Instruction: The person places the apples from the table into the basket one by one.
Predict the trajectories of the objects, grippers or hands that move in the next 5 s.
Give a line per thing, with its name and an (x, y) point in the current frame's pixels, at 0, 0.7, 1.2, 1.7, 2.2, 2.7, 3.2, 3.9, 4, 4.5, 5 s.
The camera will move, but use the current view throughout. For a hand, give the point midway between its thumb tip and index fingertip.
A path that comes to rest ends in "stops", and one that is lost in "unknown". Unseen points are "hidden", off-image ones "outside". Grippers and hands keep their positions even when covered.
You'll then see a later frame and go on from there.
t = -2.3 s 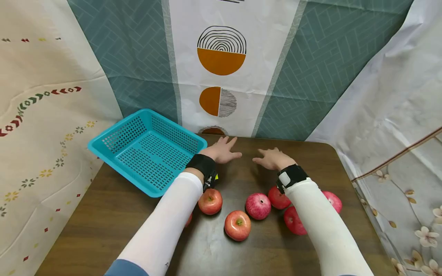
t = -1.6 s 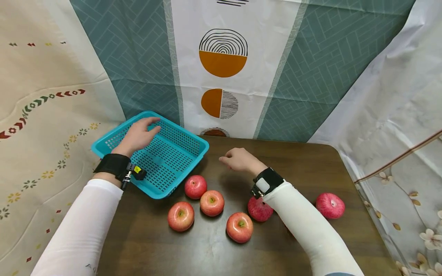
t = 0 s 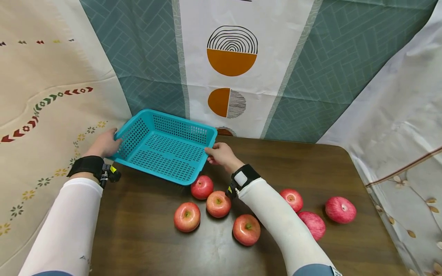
teal plastic basket: (164, 146) (170, 143) (185, 143) (208, 146) (231, 148) (238, 148) stops
left hand: (114, 133) (118, 135) (138, 136) (163, 134) (187, 135) (195, 135) stops
right hand: (204, 151) (214, 137) (231, 136) (254, 138) (276, 142) (282, 143) (284, 145) (324, 196) (324, 200) (324, 210) (325, 210)

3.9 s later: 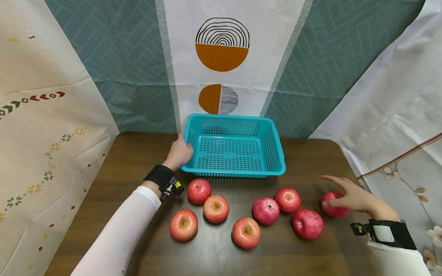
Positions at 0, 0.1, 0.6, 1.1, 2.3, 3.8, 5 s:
pinkish-red apple: (335, 205) (335, 205) (332, 203) (332, 202) (321, 173) (255, 134) (253, 140)
right hand: (322, 191) (322, 195) (322, 204) (322, 204) (310, 175) (250, 139) (247, 143)

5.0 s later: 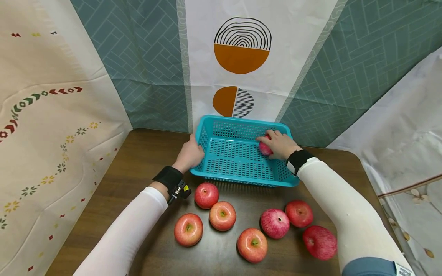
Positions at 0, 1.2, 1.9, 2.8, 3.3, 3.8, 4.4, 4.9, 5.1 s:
right hand: (260, 148) (267, 141) (278, 150) (303, 176) (316, 194) (297, 210) (289, 216) stops

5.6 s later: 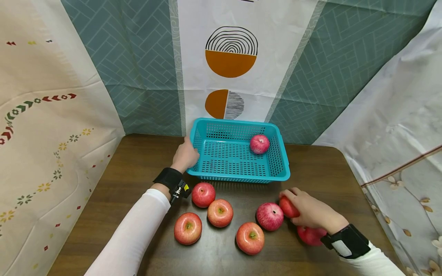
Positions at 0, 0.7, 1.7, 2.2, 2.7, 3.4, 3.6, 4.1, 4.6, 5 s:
small red apple: (291, 206) (294, 202) (296, 188) (289, 172) (270, 159) (263, 164) (262, 166) stops
right hand: (284, 210) (286, 206) (288, 192) (280, 176) (262, 162) (255, 168) (253, 169) (252, 170) stops

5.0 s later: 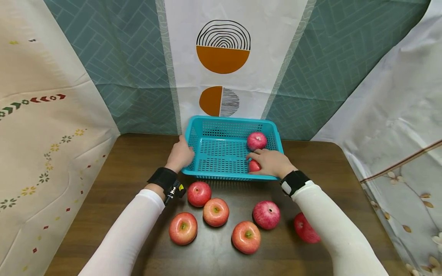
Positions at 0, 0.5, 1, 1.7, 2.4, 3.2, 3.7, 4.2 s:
right hand: (246, 167) (244, 164) (244, 162) (244, 158) (285, 180) (300, 231) (296, 230) (300, 228)

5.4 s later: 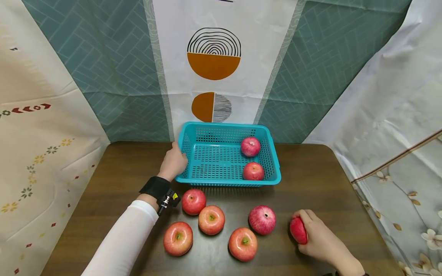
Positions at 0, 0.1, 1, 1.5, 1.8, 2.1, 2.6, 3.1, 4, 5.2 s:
dark red apple: (300, 230) (301, 229) (307, 218) (307, 188) (292, 174) (275, 164) (251, 156) (242, 149) (236, 155) (234, 160)
right hand: (295, 233) (293, 231) (296, 217) (297, 185) (283, 172) (265, 163) (242, 157) (232, 152) (227, 158) (225, 163)

